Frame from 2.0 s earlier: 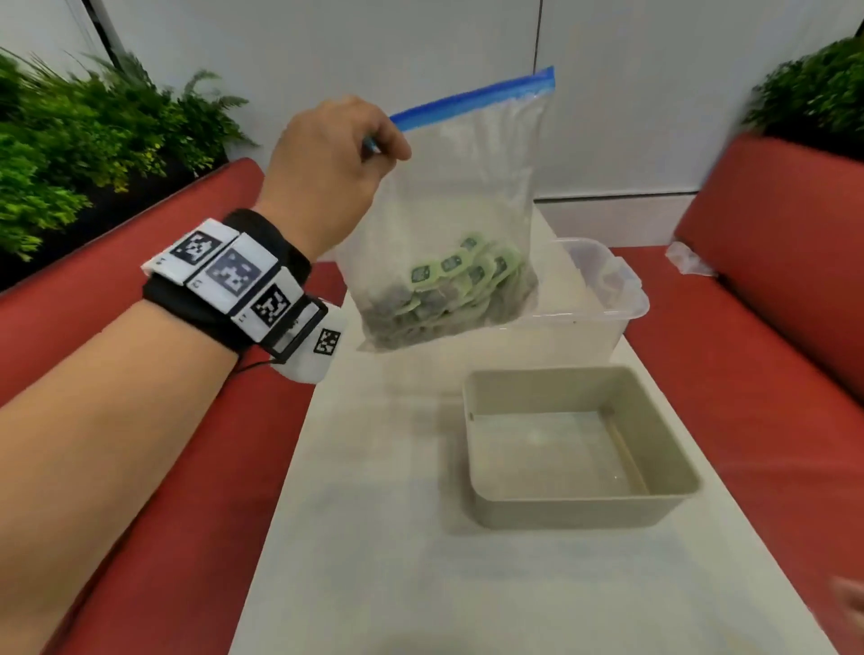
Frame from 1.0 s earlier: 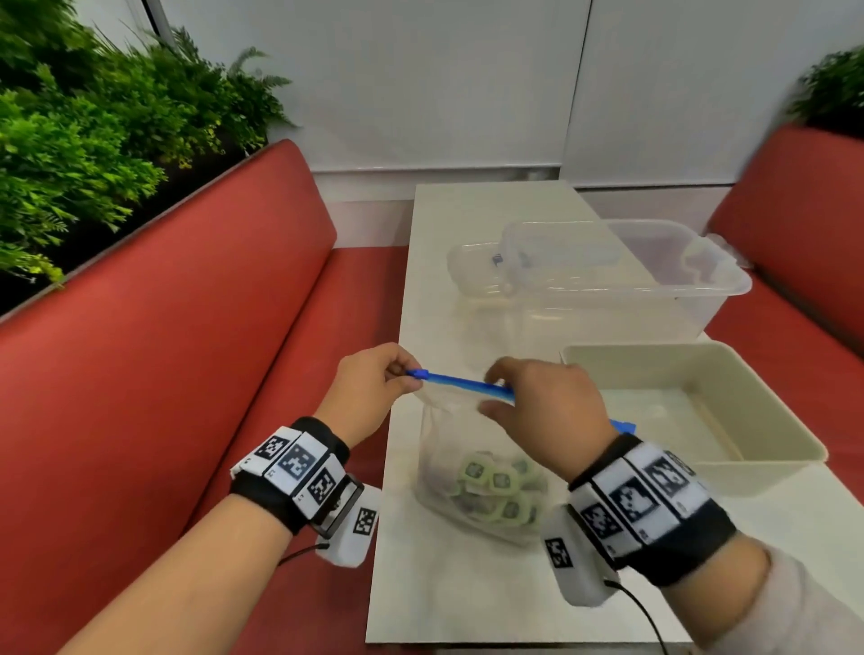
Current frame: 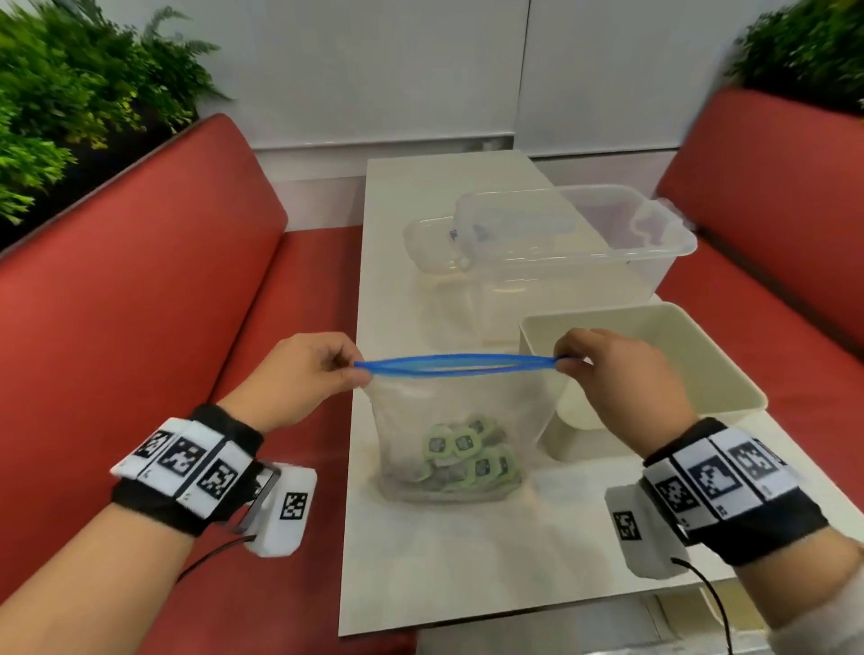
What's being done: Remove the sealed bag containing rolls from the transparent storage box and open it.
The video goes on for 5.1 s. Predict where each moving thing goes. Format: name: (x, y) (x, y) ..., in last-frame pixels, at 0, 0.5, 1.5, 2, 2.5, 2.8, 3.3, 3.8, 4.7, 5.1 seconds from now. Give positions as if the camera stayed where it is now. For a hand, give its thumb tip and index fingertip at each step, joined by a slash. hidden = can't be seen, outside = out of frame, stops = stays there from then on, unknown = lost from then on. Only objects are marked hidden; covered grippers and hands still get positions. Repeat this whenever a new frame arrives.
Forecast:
clear zip bag with blue seal: (456, 429) (438, 446) (445, 426) (434, 415) (441, 418) (446, 424) (443, 420) (442, 431) (443, 439) (456, 439)
left hand: (374, 383)/(365, 381) (445, 366)/(459, 354) (411, 396)/(423, 405) (388, 387)/(403, 375) (392, 394)/(421, 382) (429, 374)/(389, 343) (371, 340)/(393, 334) (402, 366)/(407, 385) (439, 463)/(434, 416) (425, 412)/(405, 401)
right hand: (557, 362)/(559, 364) (446, 354)/(461, 318) (472, 385)/(468, 373) (484, 389)/(485, 386) (493, 394)/(489, 396) (500, 351)/(481, 387) (510, 399)/(513, 368) (498, 378)/(483, 387) (465, 409)/(483, 398) (494, 398)/(503, 391)

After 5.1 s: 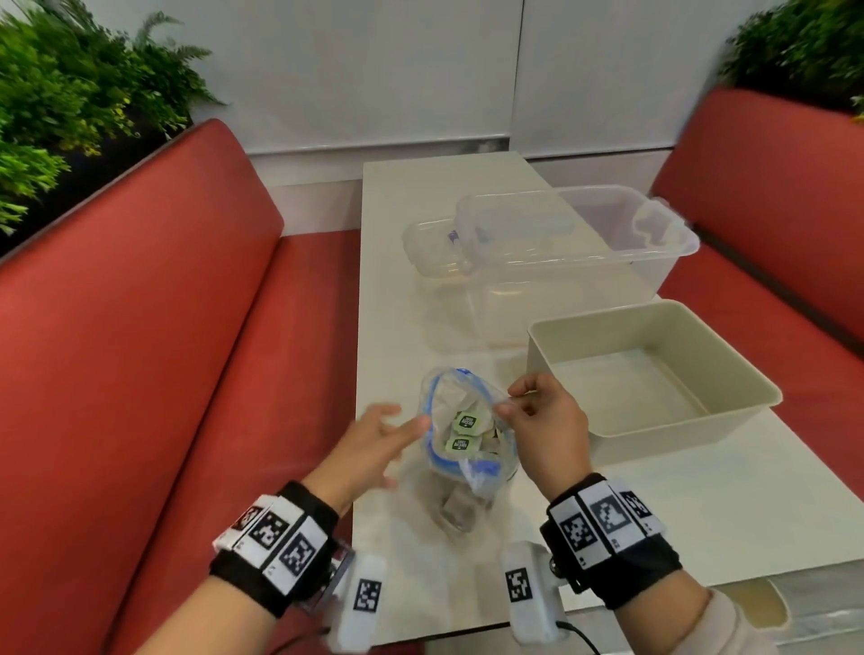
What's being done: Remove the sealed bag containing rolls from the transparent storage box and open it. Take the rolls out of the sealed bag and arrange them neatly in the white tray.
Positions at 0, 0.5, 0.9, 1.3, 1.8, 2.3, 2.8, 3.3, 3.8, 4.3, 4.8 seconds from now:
clear zip bag with blue seal: (464, 446) (465, 465) (463, 461) (460, 464) (442, 443) (459, 438) (458, 430) (466, 425) (469, 426) (467, 430) (477, 426)
left hand: (433, 419)/(411, 407) (462, 390)/(451, 398) (412, 371)/(445, 399) (398, 413)/(411, 397) (376, 421)/(383, 401) (422, 426)/(422, 408) (434, 447)/(433, 380) (458, 446)/(437, 386) (466, 443)/(455, 383) (449, 396)/(441, 401) (450, 397)/(445, 380)
right hand: (502, 403)/(511, 395) (497, 410)/(506, 398) (491, 409)/(494, 429) (498, 402)/(510, 418) (507, 408)/(496, 414) (484, 431)/(515, 388) (506, 440)/(489, 408) (508, 412)/(496, 387) (488, 446)/(483, 429) (494, 469)/(502, 447) (485, 415)/(470, 412)

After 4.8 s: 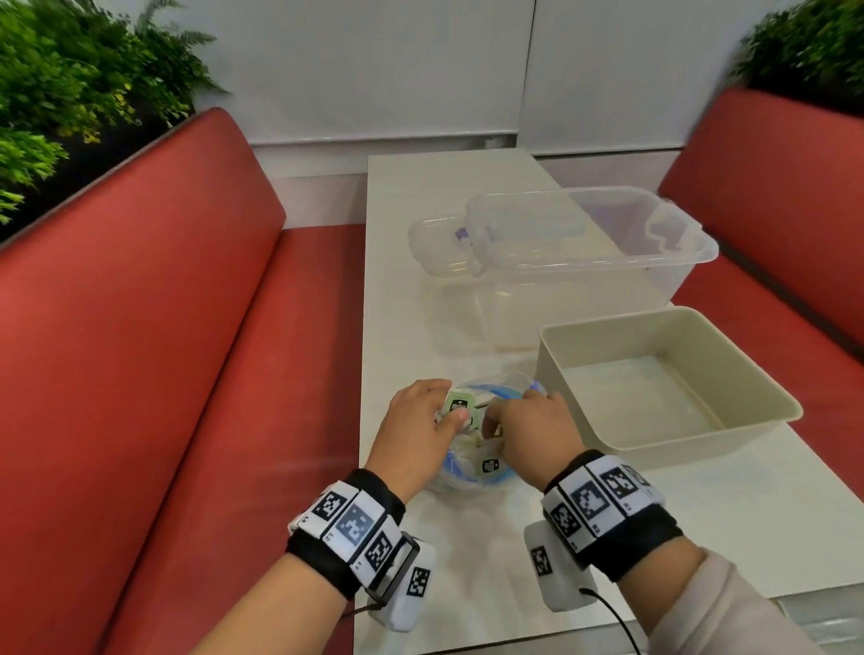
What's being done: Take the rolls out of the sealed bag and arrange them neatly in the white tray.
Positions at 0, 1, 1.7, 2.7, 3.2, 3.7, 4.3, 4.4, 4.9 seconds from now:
small roll with green label: (489, 462) (549, 346) (720, 311) (601, 351) (631, 339) (631, 339) hidden hidden hidden
small roll with green label: hidden hidden hidden (664, 422) (657, 366) (642, 316) (578, 366) (577, 366) (582, 359)
small roll with green label: (460, 408) (496, 385) (634, 452) (610, 431) (587, 384) (556, 339) (542, 337) stops
left hand: (461, 404)/(455, 386) (511, 380)/(504, 392) (650, 451)/(642, 453) (625, 425)/(623, 432) (592, 380)/(604, 383) (566, 334)/(575, 326) (549, 329)/(554, 326) (549, 330)/(555, 326) (546, 326)/(550, 315)
right hand: (496, 424)/(481, 420) (522, 348)/(526, 343) (632, 319)/(625, 318) (559, 347)/(554, 352) (562, 322)/(563, 328) (588, 329)/(592, 326) (563, 361)/(555, 368) (564, 355)/(556, 364) (563, 340)/(556, 344)

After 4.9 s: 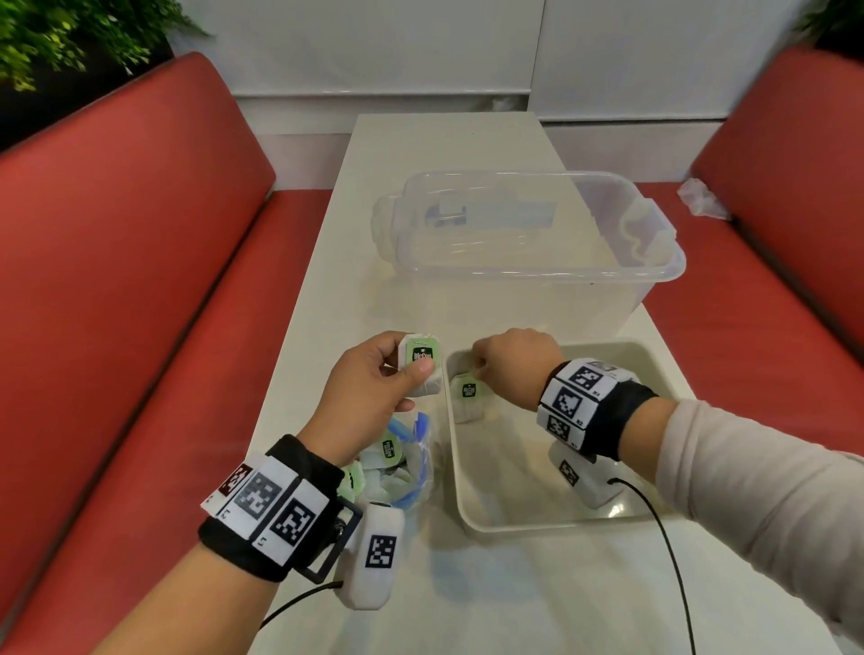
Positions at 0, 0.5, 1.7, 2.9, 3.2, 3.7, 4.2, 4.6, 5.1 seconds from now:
small roll with green label: (421, 363) (464, 373) (477, 455) (475, 364) (480, 362) (469, 413) (468, 407) (465, 401) (461, 416)
left hand: (428, 355)/(434, 343) (475, 371)/(462, 348) (464, 418)/(446, 387) (488, 366)/(489, 366) (492, 375)/(479, 338) (462, 401)/(459, 363) (460, 402)/(458, 369) (450, 390)/(450, 363) (383, 442)/(394, 441)
right hand: (481, 361)/(478, 362) (465, 350)/(466, 346) (491, 430)/(489, 429) (484, 349)/(492, 360) (476, 356)/(485, 351) (472, 408)/(472, 398) (487, 422)/(489, 420) (491, 435)/(465, 429) (438, 407)/(434, 395)

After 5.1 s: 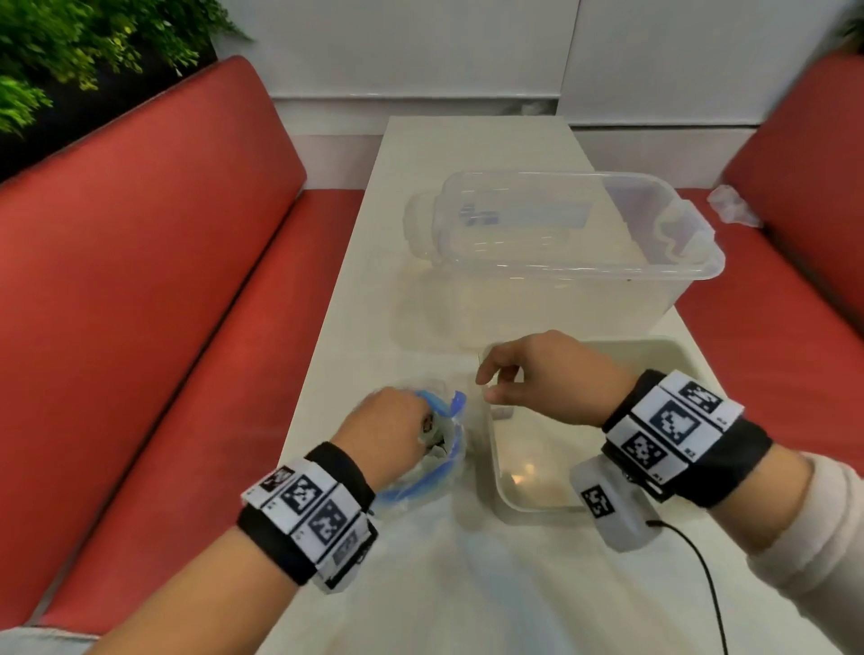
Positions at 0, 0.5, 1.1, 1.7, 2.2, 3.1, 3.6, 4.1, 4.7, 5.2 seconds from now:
small roll with green label: hidden hidden (394, 395) (385, 391) (434, 382) (552, 361) (571, 317) (586, 332) (513, 400) (523, 376)
small roll with green label: hidden hidden hidden hidden hidden (472, 375) (488, 350) (485, 354) (453, 359) (461, 349)
left hand: (422, 424)/(431, 425) (416, 407)/(417, 419) (399, 366)/(407, 375) (382, 358)/(399, 342) (407, 338)/(427, 340) (500, 370)/(495, 345) (502, 340)/(500, 325) (500, 354)/(499, 337) (462, 351)/(462, 340) (451, 350)/(469, 345)
right hand: (480, 391)/(475, 380) (471, 429)/(472, 411) (414, 388)/(422, 360) (396, 370)/(414, 383) (374, 383)/(386, 387) (494, 323)/(501, 320) (509, 339)/(530, 323) (518, 328)/(527, 332) (503, 403)/(502, 396) (491, 343)/(499, 345)

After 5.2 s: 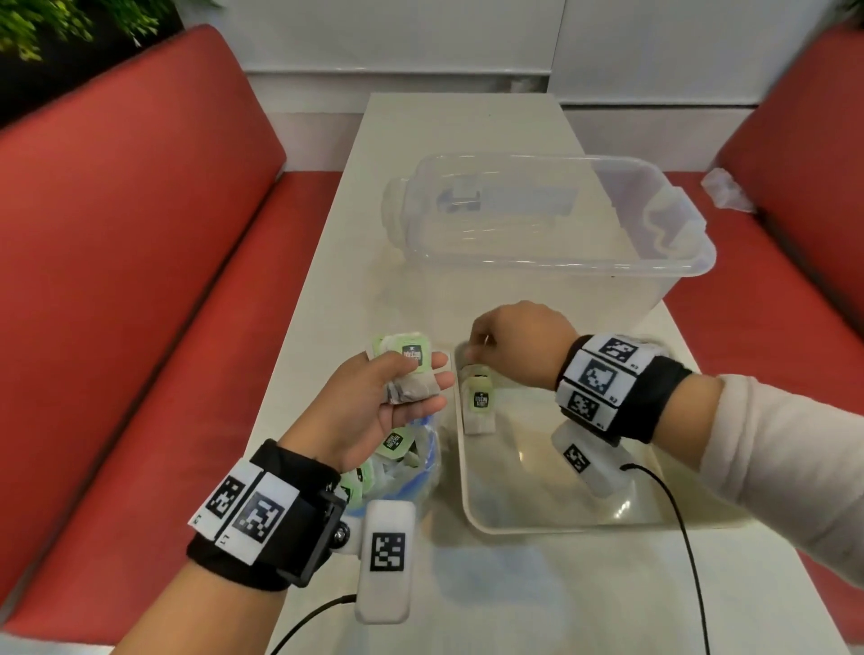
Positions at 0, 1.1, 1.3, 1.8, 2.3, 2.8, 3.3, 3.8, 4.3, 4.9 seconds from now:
small roll with green label: (409, 367) (484, 427) (479, 422) (476, 410) (485, 414) stops
small roll with green label: hidden (413, 359) (413, 361) (419, 364) (450, 355) (498, 390) (481, 428) stops
small roll with green label: hidden hidden hidden hidden (416, 349) (405, 337) (411, 353) (415, 350) (440, 348) (497, 431)
left hand: (415, 356)/(435, 350) (432, 343)/(439, 336) (432, 343)/(439, 338) (423, 352)/(433, 344) (450, 351)/(455, 340) (426, 323)/(451, 327) (436, 335)/(459, 339) (438, 333)/(461, 335) (463, 338)/(472, 327) (467, 397)/(464, 345)
right hand: (463, 344)/(473, 346) (493, 416)/(489, 408) (489, 407)/(488, 401) (497, 461)/(476, 450) (469, 345)/(472, 328) (507, 374)/(510, 373) (495, 407)/(491, 409) (503, 464)/(470, 450) (464, 344)/(470, 340) (497, 419)/(493, 408)

